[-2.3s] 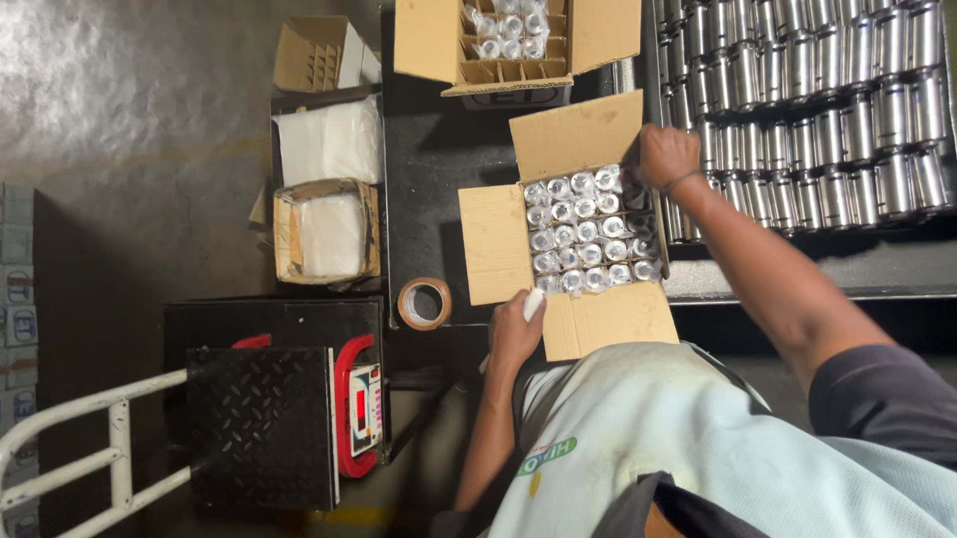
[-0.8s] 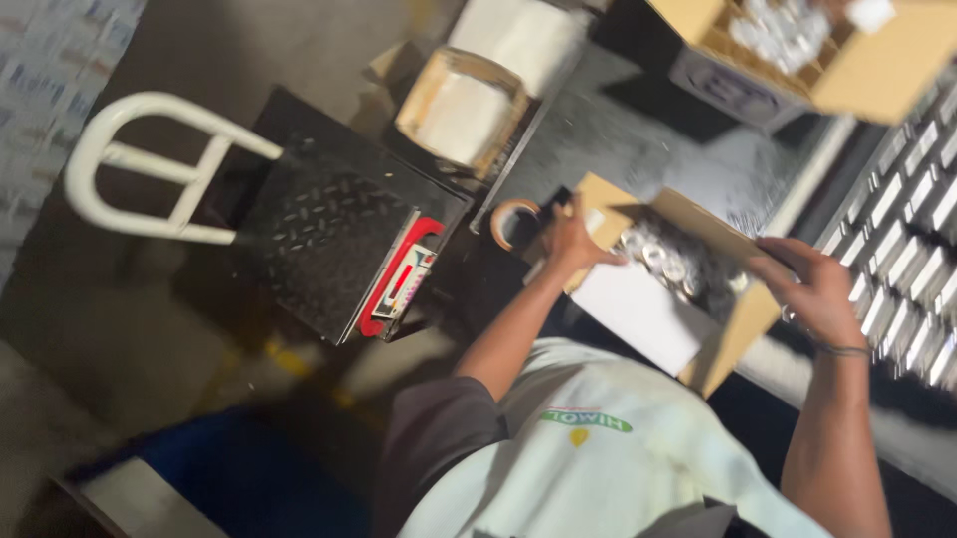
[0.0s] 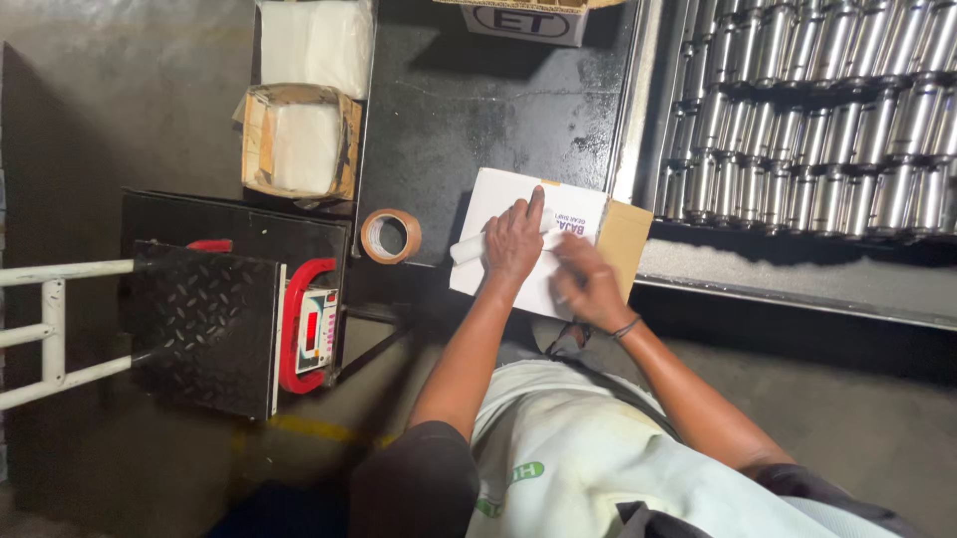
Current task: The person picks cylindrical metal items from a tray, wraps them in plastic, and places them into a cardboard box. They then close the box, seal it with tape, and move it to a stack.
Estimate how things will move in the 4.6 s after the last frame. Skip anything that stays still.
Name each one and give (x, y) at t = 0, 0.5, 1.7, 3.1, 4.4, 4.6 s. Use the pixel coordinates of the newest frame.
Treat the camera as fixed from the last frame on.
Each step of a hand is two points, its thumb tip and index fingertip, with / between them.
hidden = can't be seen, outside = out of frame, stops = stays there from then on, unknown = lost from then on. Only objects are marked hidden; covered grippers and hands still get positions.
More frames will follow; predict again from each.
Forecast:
roll of brown packing tape: (390, 236) (390, 236) (407, 224) (559, 230) stops
folded white bundle of plastic bags: (476, 247) (476, 249) (485, 268) (487, 266) (479, 271) (479, 276)
left hand: (534, 230)/(538, 191) (540, 227)/(540, 194) (567, 245)/(559, 220) (566, 272)/(553, 252) (568, 269)/(543, 226) (569, 266)/(534, 239)
right hand: (562, 283)/(568, 247) (621, 193)/(624, 204) (425, 236)/(421, 208) (562, 169)/(557, 168) (554, 209)/(553, 188) (545, 172)/(554, 166)

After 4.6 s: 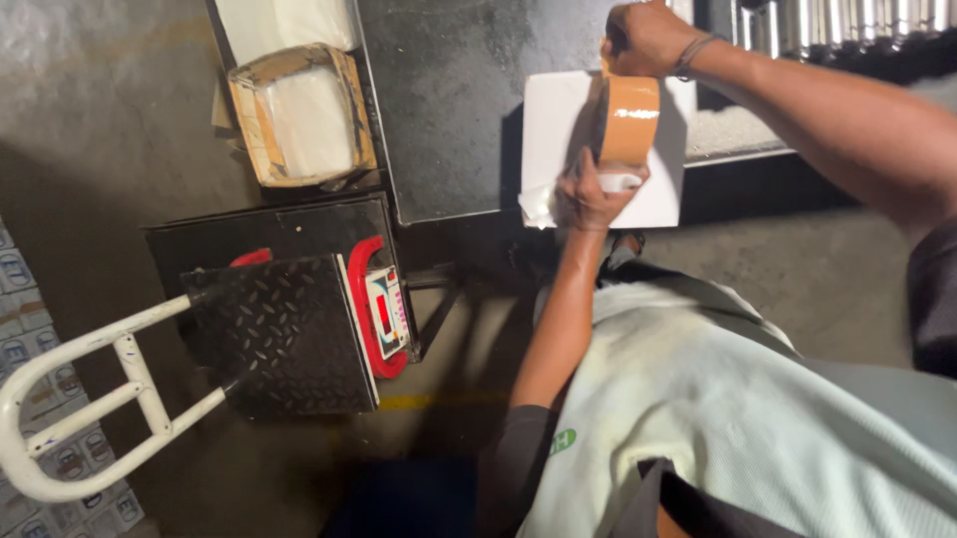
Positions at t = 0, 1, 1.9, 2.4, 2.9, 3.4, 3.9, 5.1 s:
white cardboard box full of wrapped cylinders: (606, 149) (606, 149) (606, 149) (606, 149) (603, 143) (592, 161) (323, 341) (303, 344)
roll of brown packing tape: (625, 123) (593, 276) (579, 248) (531, 258) (433, 153) stops
folded white bundle of plastic bags: (544, 203) (574, 294) (555, 238) (468, 305) (523, 263) (530, 247) (371, 392) (303, 405)
left hand: (645, 161)/(598, 142) (595, 240)/(587, 224) (577, 244)/(569, 236) (471, 263)/(474, 260) (508, 210)/(514, 219) (529, 229)/(538, 243) (378, 373)/(371, 362) (292, 387)/(300, 375)
right hand: (590, 61)/(597, 50) (530, 102)/(559, 85) (559, 199)/(559, 207) (517, 255)/(524, 249) (542, 143)/(545, 116) (631, 37)/(611, 53) (300, 232)/(294, 230) (262, 253)/(275, 256)

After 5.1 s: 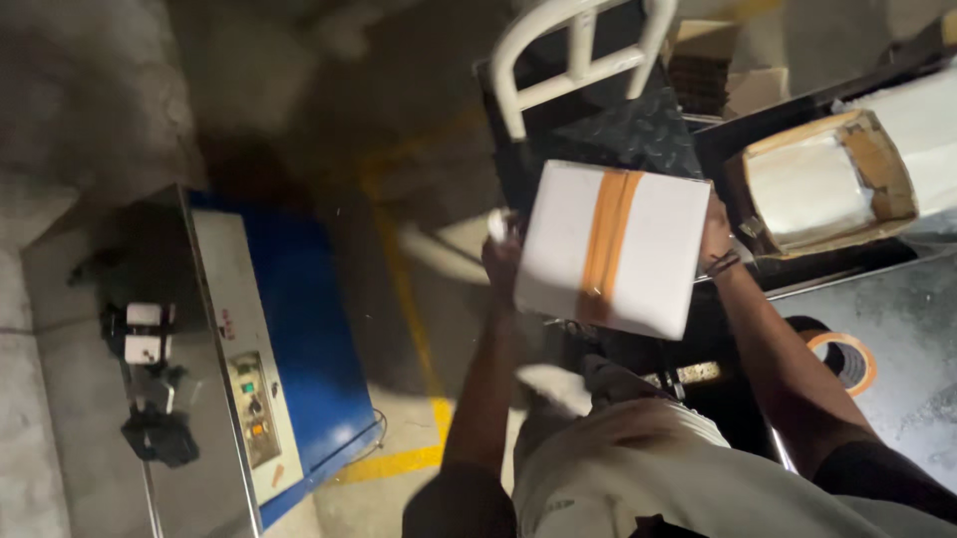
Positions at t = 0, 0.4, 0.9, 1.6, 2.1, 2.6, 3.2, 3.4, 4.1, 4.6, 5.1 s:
white cardboard box full of wrapped cylinders: (613, 250) (580, 410) outside outside outside outside outside outside hidden hidden hidden
folded white bundle of plastic bags: (498, 227) (560, 493) outside outside outside outside outside outside outside (536, 530) (754, 361)
left hand: (524, 219)/(527, 217) (536, 419)/(548, 413) outside outside outside outside outside outside outside (567, 526)/(564, 516) (770, 372)/(787, 341)
right hand: (689, 184)/(670, 187) (570, 329)/(551, 321) outside outside outside outside outside outside outside outside (940, 451)/outside

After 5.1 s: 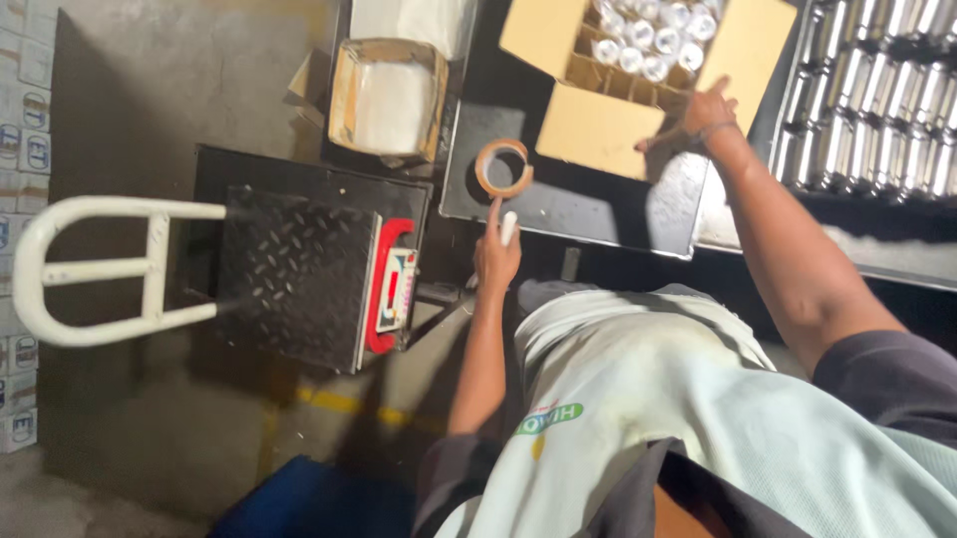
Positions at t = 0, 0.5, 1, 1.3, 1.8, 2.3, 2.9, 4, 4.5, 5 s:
partly filled cardboard box with dividers: (648, 45) (657, 51) (675, 155) (663, 166) (665, 169) (675, 158) (686, 154) stops
folded white bundle of plastic bags: (507, 232) (520, 182) (574, 221) (567, 230) (569, 233) (557, 228) (623, 219) (642, 176) (669, 181) (645, 199)
clear plastic bag: hidden hidden hidden hidden hidden hidden hidden (673, 203) (704, 184) (705, 216)
left hand: (520, 226)/(504, 201) (530, 178)/(523, 156) (598, 226)/(564, 173) (598, 245)/(562, 193) (594, 245)/(562, 195) (626, 203)/(609, 202) (650, 187)/(655, 178) (671, 187)/(657, 181) (688, 188)/(681, 181) (668, 168)/(676, 162)
right hand: (633, 143)/(678, 87) (651, 160)/(686, 111) (699, 238)/(717, 214) (699, 257)/(713, 229) (742, 235)/(751, 228) (697, 254)/(716, 211) (704, 196)/(713, 178) (760, 191)/(795, 171) (779, 206)/(746, 226) (726, 198)/(705, 194)

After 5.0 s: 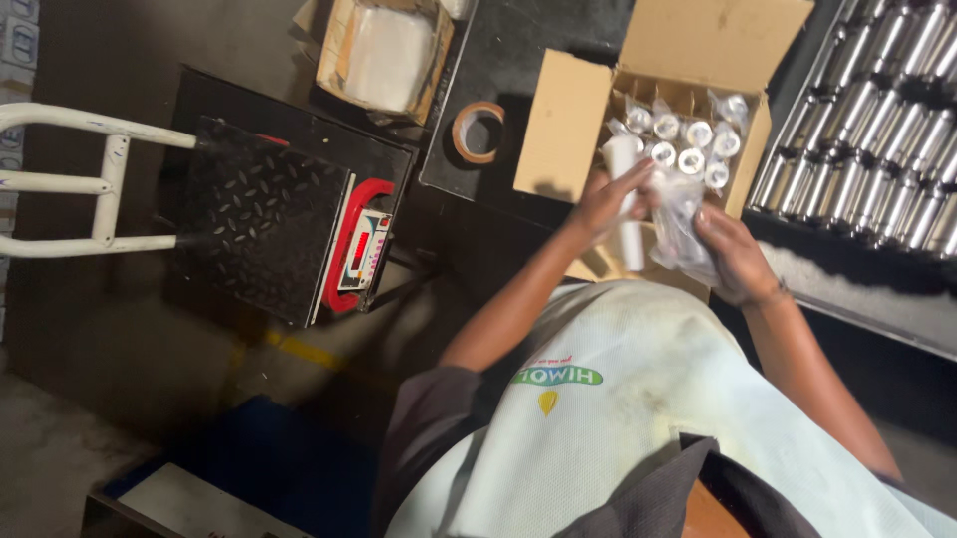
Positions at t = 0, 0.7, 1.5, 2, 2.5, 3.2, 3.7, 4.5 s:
folded white bundle of plastic bags: (625, 197) (562, 225) (612, 184) (598, 189) (643, 184) (550, 237) (548, 239) (623, 221)
shiny metal cylinder: (694, 239) (616, 184) hidden hidden hidden hidden hidden (586, 204)
shiny metal cylinder: hidden hidden hidden hidden (743, 212) (642, 230) (575, 196) hidden
clear plastic bag: (680, 224) (613, 186) hidden hidden hidden hidden hidden (586, 204)
clear plastic bag: hidden hidden (661, 209) (651, 196) (686, 177) (624, 215) (575, 196) hidden
left hand: (653, 169)/(663, 164) (595, 201)/(593, 190) (639, 196)/(636, 190) (620, 192)/(600, 198) (662, 186)/(654, 178) (567, 188)/(570, 188) (555, 219)/(567, 215) (629, 196)/(636, 190)
right hand: (704, 210)/(684, 202) (599, 221)/(631, 207) (682, 204)/(695, 197) (772, 225)/(803, 208) (785, 205)/(748, 218) (640, 217)/(626, 217) (575, 211)/(571, 187) (671, 215)/(678, 215)

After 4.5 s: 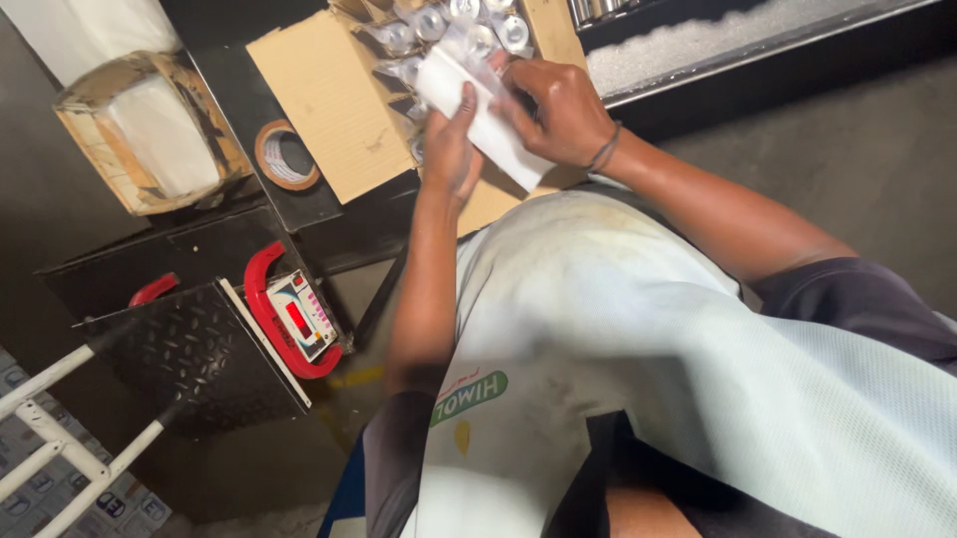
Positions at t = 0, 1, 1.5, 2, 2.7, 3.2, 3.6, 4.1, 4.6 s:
folded white bundle of plastic bags: (481, 117) (466, 104) (433, 151) (427, 134) (409, 116) (470, 126) (495, 85) (447, 79) (450, 129)
shiny metal cylinder: hidden (597, 36) (528, 130) (482, 120) (477, 114) (477, 114) (477, 114) (477, 114) hidden
shiny metal cylinder: hidden hidden hidden hidden hidden hidden hidden (594, 19) (543, 70)
clear plastic bag: (481, 63) (517, 83) (518, 102) (492, 116) (481, 113) hidden hidden hidden hidden
clear plastic bag: hidden hidden hidden hidden hidden (489, 59) (539, 77) (481, 34) (512, 64)
left hand: (463, 91)/(472, 73) (486, 96)/(477, 100) (433, 105)/(448, 108) (447, 135)/(427, 128) (432, 128)/(419, 113) (453, 85)/(456, 65) (510, 94)/(498, 87) (474, 67)/(467, 72) (439, 61)/(458, 74)
right hand: (509, 86)/(518, 77) (635, 22)/(618, 36) (525, 138)/(524, 93) (487, 131)/(495, 98) (489, 113)/(498, 95) (493, 45)/(501, 48) (563, 75)/(556, 13) (628, 1)/(611, 21) (543, 93)/(531, 55)

